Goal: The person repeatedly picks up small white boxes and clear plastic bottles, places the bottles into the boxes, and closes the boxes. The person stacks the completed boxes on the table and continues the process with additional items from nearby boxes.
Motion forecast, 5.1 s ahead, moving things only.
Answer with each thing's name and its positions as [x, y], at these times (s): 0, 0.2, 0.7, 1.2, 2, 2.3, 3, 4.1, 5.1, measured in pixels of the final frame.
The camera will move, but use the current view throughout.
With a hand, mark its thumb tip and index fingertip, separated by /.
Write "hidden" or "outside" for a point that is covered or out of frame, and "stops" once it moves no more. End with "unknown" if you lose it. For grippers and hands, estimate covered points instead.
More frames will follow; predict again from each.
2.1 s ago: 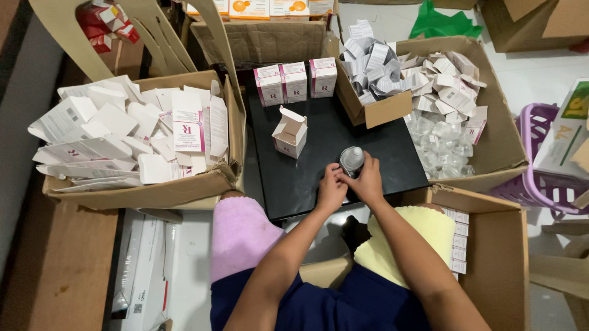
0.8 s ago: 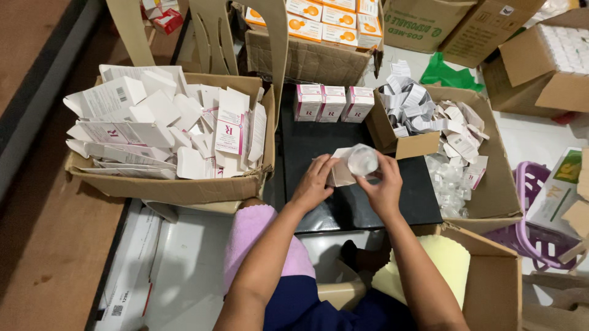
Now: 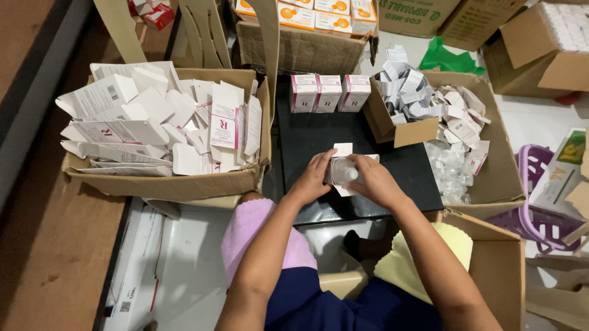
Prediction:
small white and pink box: [342, 173] [343, 173] [338, 168] [341, 166] [339, 167] [337, 166] [339, 163] [344, 166] [318, 132]
left hand: [329, 185]/[335, 149] [330, 186]/[335, 149] [335, 187]/[330, 148] [336, 187]/[328, 149] [337, 186]/[329, 148] [336, 185]/[327, 147] [335, 186]/[327, 146] [340, 171]/[331, 155] [321, 158]/[295, 138]
right hand: [347, 188]/[349, 158] [345, 185]/[347, 158] [343, 170]/[342, 156] [350, 190]/[338, 187] [341, 179]/[331, 165] [343, 171]/[332, 159] [341, 192]/[332, 179] [361, 158]/[363, 153] [320, 139]/[319, 131]

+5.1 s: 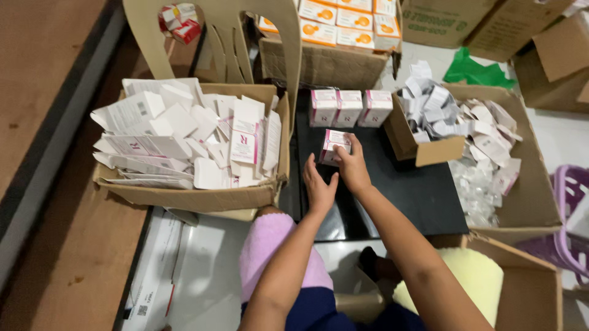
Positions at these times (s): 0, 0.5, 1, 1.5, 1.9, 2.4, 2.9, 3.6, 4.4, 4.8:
small white and pink box: [334, 148] [322, 127] [320, 118] [314, 113] [313, 110] [312, 109] [313, 126] stops
small white and pink box: [322, 108] [322, 108] [319, 102] [313, 94] [312, 91] [310, 90] [313, 101] stops
small white and pink box: [347, 109] [347, 109] [345, 110] [338, 99] [338, 97] [338, 97] [337, 106] stops
small white and pink box: [375, 109] [375, 109] [372, 108] [369, 97] [361, 103] [358, 98] [360, 108] stops
small white and pink box: hidden hidden hidden hidden hidden hidden hidden hidden [427, 136] [467, 152]
left hand: [337, 174]/[311, 154] [338, 172]/[314, 154] [330, 122]/[332, 101] [322, 114]/[326, 94] [320, 115]/[328, 90] [321, 113]/[328, 91] [251, 130]/[227, 102] [446, 196]/[450, 174] [457, 187]/[465, 174] [461, 193]/[465, 176]
right hand: [337, 155]/[335, 147] [323, 142]/[324, 129] [351, 123]/[351, 89] [341, 111]/[347, 83] [359, 116]/[352, 79] [355, 111]/[352, 79] [322, 135]/[324, 108] [456, 178]/[469, 163] [426, 142]/[445, 129] [477, 161]/[493, 151]

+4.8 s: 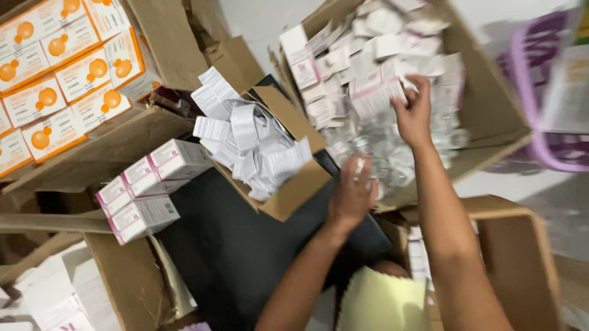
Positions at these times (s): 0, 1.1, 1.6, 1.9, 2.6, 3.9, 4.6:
small white and pink box: [379, 95] [233, 309] outside outside outside [213, 256] [213, 256]
left hand: [375, 183]/[370, 160] outside/[215, 272] outside/[186, 287] outside/[192, 287] [231, 312]/[209, 262] [397, 214]/[404, 202] [388, 205]/[392, 185]
right hand: [395, 102]/[409, 80] [245, 298]/[239, 270] [242, 299]/[239, 278] [239, 330]/[228, 329] [248, 295]/[245, 279] [478, 179]/[477, 168] [400, 161]/[404, 138]

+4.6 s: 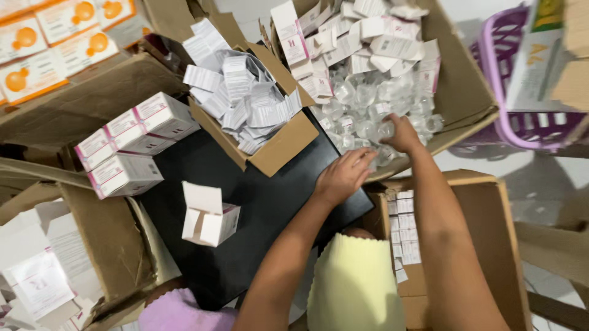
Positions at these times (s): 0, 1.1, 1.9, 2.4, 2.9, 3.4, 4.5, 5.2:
small white and pink box: [211, 222] [211, 222] [211, 222] [211, 222] [211, 222] [211, 222] [179, 207] [216, 214]
clear plastic bottle: [387, 131] [226, 230] [242, 225] [243, 228] [256, 226] [255, 215] [249, 215] [231, 193]
folded paper leaflet: hidden [282, 106] [279, 212] [269, 228] [264, 236] [259, 225] [250, 224] [221, 201]
left hand: [369, 173]/[373, 153] [248, 233]/[211, 217] [253, 238]/[223, 210] [254, 242]/[229, 218] [264, 248]/[240, 221] [258, 237]/[229, 214] [190, 220]/[154, 204] [225, 237]/[217, 234]
right hand: [381, 143]/[385, 120] [275, 110]/[283, 100] [283, 195]/[282, 185] [262, 210]/[271, 205] [269, 205]/[265, 205] [272, 216]/[273, 204] [249, 232]/[260, 202] [229, 217]/[232, 186]

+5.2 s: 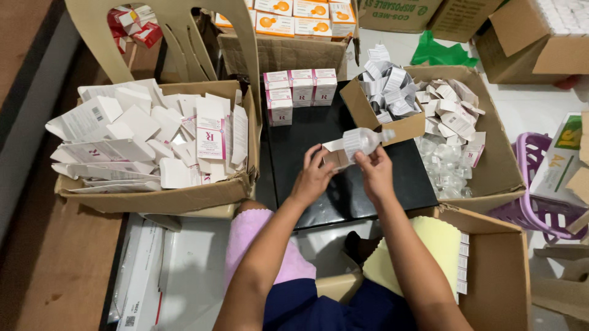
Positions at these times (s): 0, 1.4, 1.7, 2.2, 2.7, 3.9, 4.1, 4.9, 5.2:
small white and pink box: [337, 156] [338, 171] [339, 170] [339, 167] [339, 166] [342, 168] [343, 167] [337, 166] [335, 155]
clear plastic bottle: [364, 141] [338, 165] [337, 166] [338, 169] hidden hidden hidden hidden hidden
folded paper leaflet: [353, 144] [337, 173] [336, 174] hidden hidden hidden hidden hidden hidden
left hand: [334, 175]/[332, 169] [338, 183]/[324, 156] [334, 183]/[327, 150] [334, 184]/[328, 153] [336, 184]/[327, 158] [338, 168]/[329, 152] [344, 181]/[331, 158] [336, 178]/[324, 157] [335, 177]/[324, 152]
right hand: [357, 154]/[362, 139] [345, 181]/[342, 153] [343, 182]/[340, 154] [342, 175]/[338, 160] [342, 177]/[332, 167] [369, 153]/[372, 147] [379, 151]/[383, 146] [332, 181]/[332, 171] [335, 171]/[330, 158]

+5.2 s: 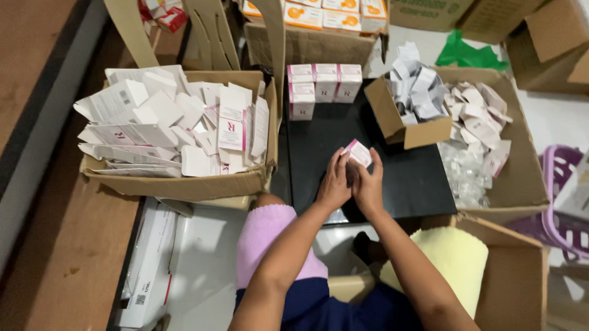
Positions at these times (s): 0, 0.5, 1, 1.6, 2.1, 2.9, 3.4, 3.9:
small white and pink box: [356, 156] [330, 102] stops
small white and pink box: hidden hidden hidden hidden [437, 81] [416, 94] [510, 133] [365, 160]
left hand: [354, 178]/[346, 152] [339, 155]/[321, 132] [330, 142]/[318, 121] [337, 139]/[332, 123] [458, 165]/[463, 156] [438, 158]/[442, 147] [476, 194]/[469, 159] [378, 180]/[354, 144]
right hand: [355, 173]/[351, 159] [340, 112]/[331, 102] [335, 108]/[327, 97] [337, 121]/[334, 109] [478, 144]/[481, 137] [422, 114]/[419, 107] [516, 159]/[515, 156] [409, 155]/[411, 148]

